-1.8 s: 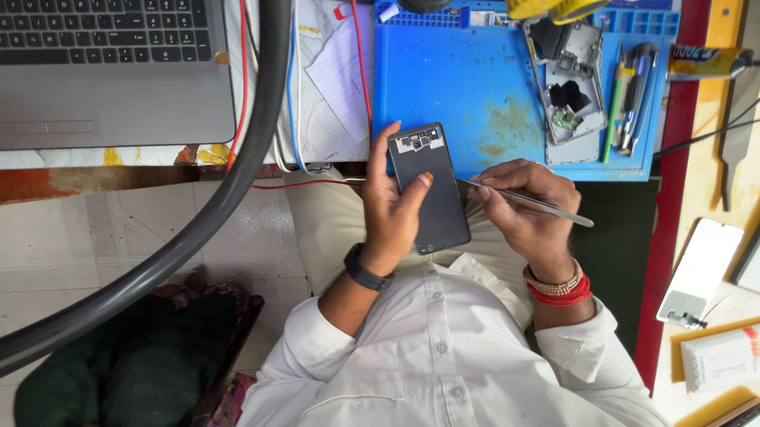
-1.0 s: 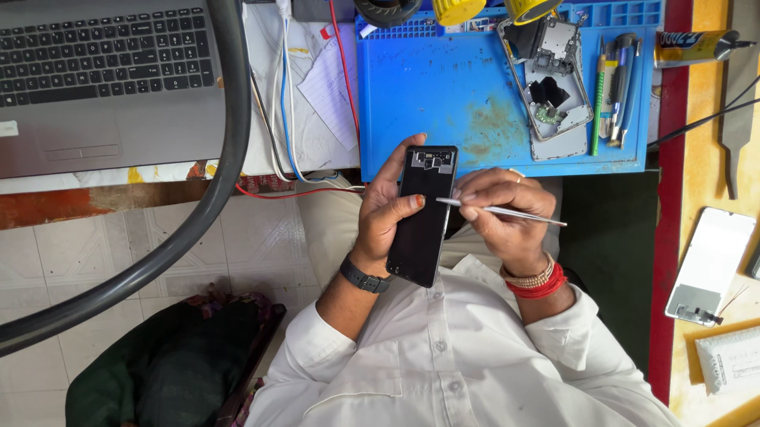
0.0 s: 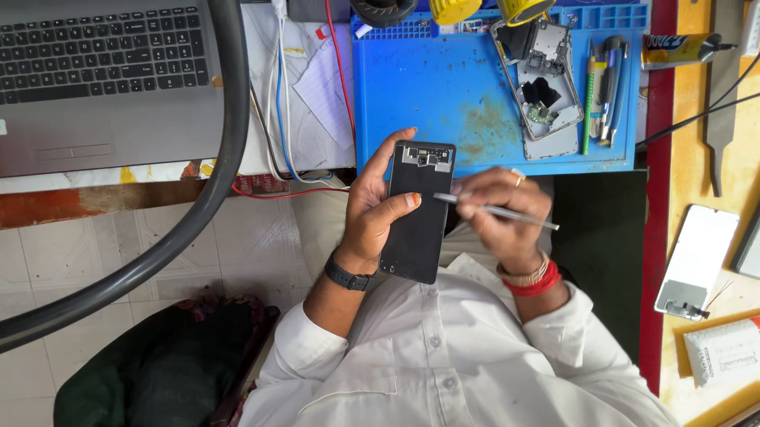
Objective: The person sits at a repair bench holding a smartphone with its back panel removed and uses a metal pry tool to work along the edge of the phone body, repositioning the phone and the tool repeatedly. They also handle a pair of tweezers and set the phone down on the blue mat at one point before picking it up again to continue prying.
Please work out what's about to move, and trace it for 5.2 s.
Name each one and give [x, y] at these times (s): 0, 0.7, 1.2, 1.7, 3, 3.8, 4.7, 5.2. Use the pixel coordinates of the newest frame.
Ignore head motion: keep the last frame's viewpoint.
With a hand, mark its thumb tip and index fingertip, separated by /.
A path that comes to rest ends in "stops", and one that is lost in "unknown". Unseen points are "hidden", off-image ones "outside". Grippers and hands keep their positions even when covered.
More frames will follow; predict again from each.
black smartphone body: [418, 212] [420, 219] [416, 216] [424, 215] [428, 199] [405, 152] [420, 203] [439, 198]
metal tweezers: [498, 211] [521, 201] [507, 227] [526, 199] [514, 117] [464, 184] [534, 185] [554, 169]
left hand: [417, 200]/[412, 129] [419, 204]/[423, 137] [415, 203]/[418, 134] [422, 203]/[426, 133] [427, 193]/[407, 130] [403, 142]/[358, 85] [424, 207]/[372, 144] [440, 194]/[423, 148]
right hand: [459, 201]/[468, 193] [477, 187]/[486, 183] [472, 223]/[477, 211] [481, 184]/[485, 179] [462, 113]/[466, 132] [460, 170]/[441, 158] [506, 167]/[504, 158] [511, 159]/[507, 147]

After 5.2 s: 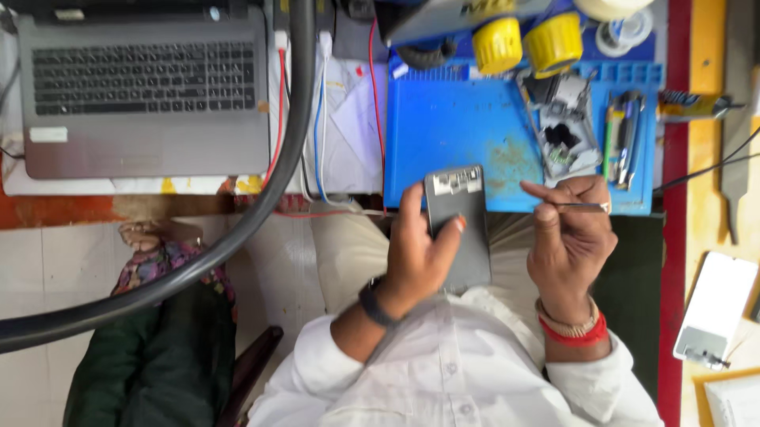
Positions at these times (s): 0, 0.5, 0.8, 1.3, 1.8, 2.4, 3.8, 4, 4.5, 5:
black smartphone body: [458, 228] [452, 234] [448, 234] [411, 239] [441, 222] [437, 222] [403, 234] [414, 238] [450, 228] [453, 230]
metal tweezers: [572, 206] [484, 224] [534, 216] [486, 233] [507, 228] [485, 233] [656, 260] [658, 254] [577, 240] [499, 230]
left hand: [459, 223]/[445, 179] [451, 225]/[429, 171] [444, 219]/[439, 179] [405, 217]/[440, 169] [438, 208]/[421, 160] [432, 211]/[417, 163] [397, 224]/[380, 178] [410, 228]/[393, 180] [446, 215]/[425, 166] [447, 218]/[426, 165]
right hand: [531, 194]/[528, 184] [453, 204]/[458, 195] [508, 180]/[503, 168] [457, 219]/[463, 216] [484, 201]/[487, 175] [476, 213]/[482, 210] [601, 227]/[652, 213] [599, 225]/[649, 209] [560, 230]/[566, 218] [469, 212]/[476, 205]

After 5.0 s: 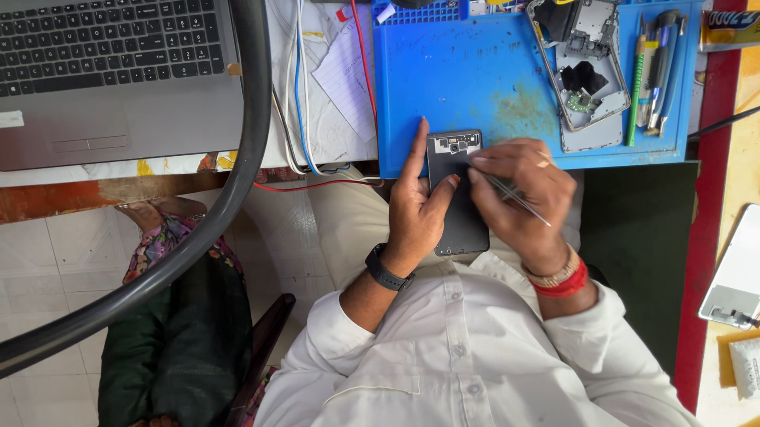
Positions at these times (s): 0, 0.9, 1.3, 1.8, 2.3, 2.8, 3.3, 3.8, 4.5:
metal tweezers: [508, 192] [480, 173] [479, 172] [478, 170] [482, 176] [476, 174] [476, 172] [487, 173] [500, 156]
right hand: [474, 173]/[482, 165] [450, 158]/[456, 154] [446, 158]/[454, 156] [447, 156]/[454, 152] [447, 167]/[451, 163] [448, 154]/[457, 154] [446, 154]/[454, 152] [462, 148]/[468, 151] [468, 141]/[474, 141]

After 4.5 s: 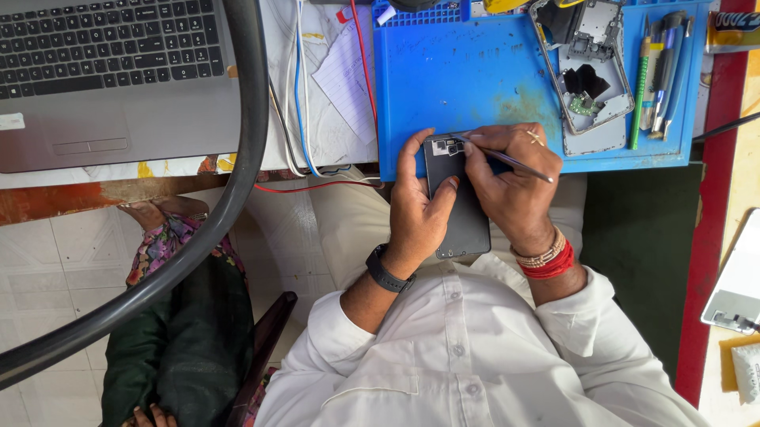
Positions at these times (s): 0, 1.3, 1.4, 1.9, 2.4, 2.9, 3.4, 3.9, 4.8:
metal tweezers: [502, 158] [511, 143] [535, 136] [551, 148] [514, 175] [504, 175] [511, 174] [516, 198] [504, 180]
right hand: [470, 143]/[476, 142] [471, 134]/[480, 132] [492, 128]/[502, 128] [512, 132]/[524, 135] [489, 152]/[499, 154] [478, 153]/[487, 155] [492, 148]/[504, 156] [496, 169]/[504, 176] [487, 152]/[496, 158]

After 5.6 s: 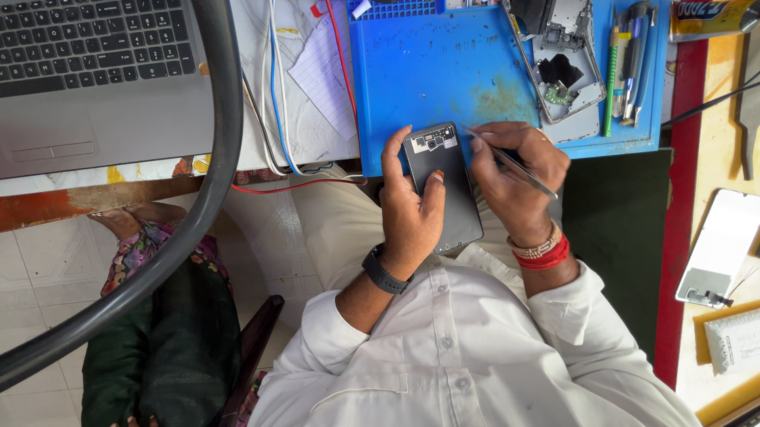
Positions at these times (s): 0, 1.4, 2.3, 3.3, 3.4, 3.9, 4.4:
black smartphone body: [443, 187] [441, 188] [442, 187] [438, 184] [440, 187] [451, 201] [431, 183]
metal tweezers: [511, 164] [495, 164] [496, 162] [533, 184] [546, 189] [528, 149] [506, 184]
left hand: [435, 175]/[407, 127] [435, 173]/[407, 126] [434, 173]/[406, 126] [430, 174]/[402, 125] [432, 181]/[403, 131] [448, 197]/[423, 144] [423, 179]/[375, 125]
right hand: [478, 135]/[491, 138] [464, 141]/[477, 140] [464, 136]/[477, 139] [507, 147]/[500, 156] [530, 159]/[510, 166] [484, 123]/[486, 150] [462, 181]/[460, 177]

